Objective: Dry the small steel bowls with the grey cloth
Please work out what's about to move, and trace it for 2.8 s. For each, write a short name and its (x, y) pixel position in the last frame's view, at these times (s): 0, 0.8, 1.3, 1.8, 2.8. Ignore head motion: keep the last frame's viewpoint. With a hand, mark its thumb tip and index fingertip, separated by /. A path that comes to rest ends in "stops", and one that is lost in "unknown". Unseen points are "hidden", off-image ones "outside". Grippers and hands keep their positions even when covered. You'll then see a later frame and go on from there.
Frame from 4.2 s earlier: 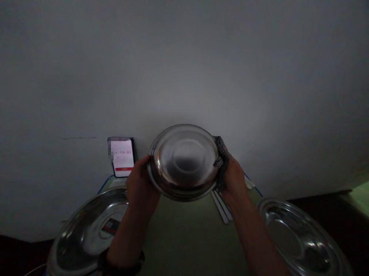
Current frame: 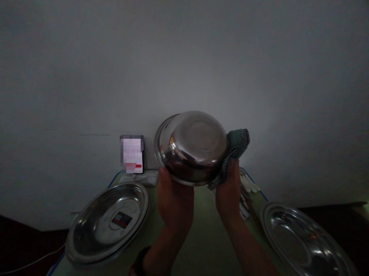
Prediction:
steel bowl with colourful sticker: (191, 148) (196, 181) (194, 175) (190, 177) (187, 174)
grey cloth: (234, 150) (201, 165) (198, 165) (199, 168) (211, 165)
left hand: (161, 166)/(171, 157) (193, 172)/(195, 185) (191, 165)/(196, 167) (185, 165)/(190, 160) (165, 149)/(167, 162)
right hand: (226, 161)/(228, 146) (209, 167)/(202, 149) (195, 178)/(203, 151) (203, 173)/(205, 150) (214, 161)/(213, 142)

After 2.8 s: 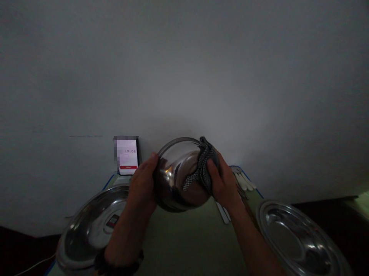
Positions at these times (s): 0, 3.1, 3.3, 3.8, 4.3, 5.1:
steel bowl with colourful sticker: (182, 175) (196, 180) (203, 184) (172, 168) (196, 174) (172, 159)
grey cloth: (205, 165) (197, 163) (220, 165) (194, 169) (200, 173) (197, 171)
left hand: (159, 150)/(161, 163) (191, 165)/(203, 178) (190, 159)/(195, 179) (150, 156)/(162, 150) unknown
right hand: (208, 161)/(207, 142) (190, 165)/(188, 148) (216, 151)/(205, 152) (188, 170)/(194, 145) (200, 171)/(196, 146) (199, 166)/(204, 149)

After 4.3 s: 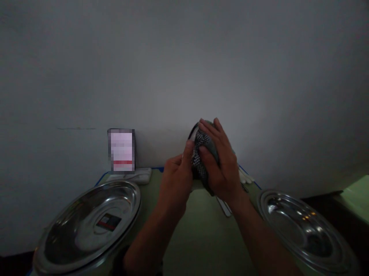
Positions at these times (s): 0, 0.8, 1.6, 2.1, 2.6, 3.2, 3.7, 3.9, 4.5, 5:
steel bowl with colourful sticker: (199, 153) (172, 144) (194, 158) (180, 146) (170, 158) (174, 199) (176, 152) (180, 159) (178, 162) (188, 186)
grey cloth: (203, 152) (198, 157) (220, 151) (214, 149) (230, 139) (191, 167) (209, 157) (213, 158) (215, 157) (209, 159)
right hand: (204, 149)/(199, 125) (201, 150)/(204, 136) (221, 135)/(212, 124) (219, 135)/(208, 133) (244, 130)/(229, 130) (188, 155)/(193, 170) (211, 138)/(197, 142) (208, 139)/(197, 144) (209, 139)/(198, 147) (205, 146)/(199, 159)

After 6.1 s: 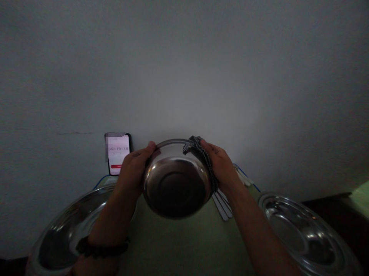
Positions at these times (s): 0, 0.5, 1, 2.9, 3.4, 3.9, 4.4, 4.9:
steel bowl with colourful sticker: (178, 179) (185, 158) (173, 154) (172, 151) (166, 153) (165, 154) (177, 162) (180, 172)
grey cloth: (202, 157) (219, 156) (207, 157) (199, 160) (166, 168) (203, 144) (183, 153) (182, 167)
left hand: (156, 141)/(159, 155) (151, 145)/(153, 146) (139, 142)/(145, 146) (146, 147)/(146, 147) (148, 136)/(166, 143) (159, 147)/(154, 137) (169, 158)/(170, 136) (175, 165)/(175, 145)
right hand: (199, 139)/(189, 148) (214, 134)/(203, 140) (212, 140)/(198, 141) (208, 143)/(194, 142) (167, 175)/(164, 166) (216, 134)/(204, 134) (188, 149)/(183, 139) (172, 171)/(173, 158)

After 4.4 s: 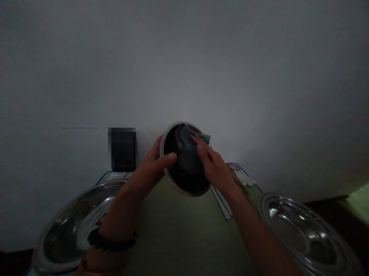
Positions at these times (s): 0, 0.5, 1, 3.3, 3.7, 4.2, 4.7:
steel bowl with colourful sticker: (185, 159) (187, 170) (178, 189) (179, 175) (189, 163) (190, 153) (170, 144)
grey cloth: (190, 150) (188, 165) (182, 192) (181, 182) (182, 156) (169, 170) (183, 155)
left hand: (179, 155)/(178, 133) (183, 162)/(181, 142) (170, 172)/(174, 178) (178, 160)/(179, 158) (176, 158)/(182, 134) (167, 134)/(175, 126) (145, 124)/(155, 120)
right hand: (196, 147)/(190, 137) (178, 169)/(178, 156) (179, 205)/(174, 184) (175, 189)/(170, 173) (176, 166)/(181, 145) (170, 178)/(161, 144) (183, 168)/(182, 152)

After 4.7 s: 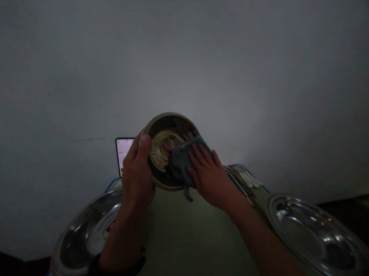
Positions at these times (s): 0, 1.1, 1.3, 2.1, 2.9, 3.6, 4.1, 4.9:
steel bowl with colourful sticker: (171, 150) (185, 174) (177, 158) (178, 171) (154, 145) (226, 182) (225, 186) (233, 195)
grey cloth: (186, 159) (204, 157) (194, 167) (200, 161) (199, 218) stops
stack of small steel bowls: (313, 234) (313, 234) (313, 234) (313, 234) (313, 234) (312, 227) (314, 231) (247, 189)
left hand: (147, 133)/(156, 128) (172, 144)/(180, 142) (159, 139)/(165, 132) (170, 149)/(176, 143) (139, 137)/(138, 133) (218, 164)/(215, 160) (216, 165)/(217, 170) (215, 164)/(227, 172)
right hand: (185, 172)/(184, 156) (203, 150)/(203, 158) (193, 158)/(191, 168) (200, 153)/(203, 166) (190, 194)/(197, 189) (293, 209)/(289, 192) (312, 210)/(309, 199) (256, 168)/(252, 162)

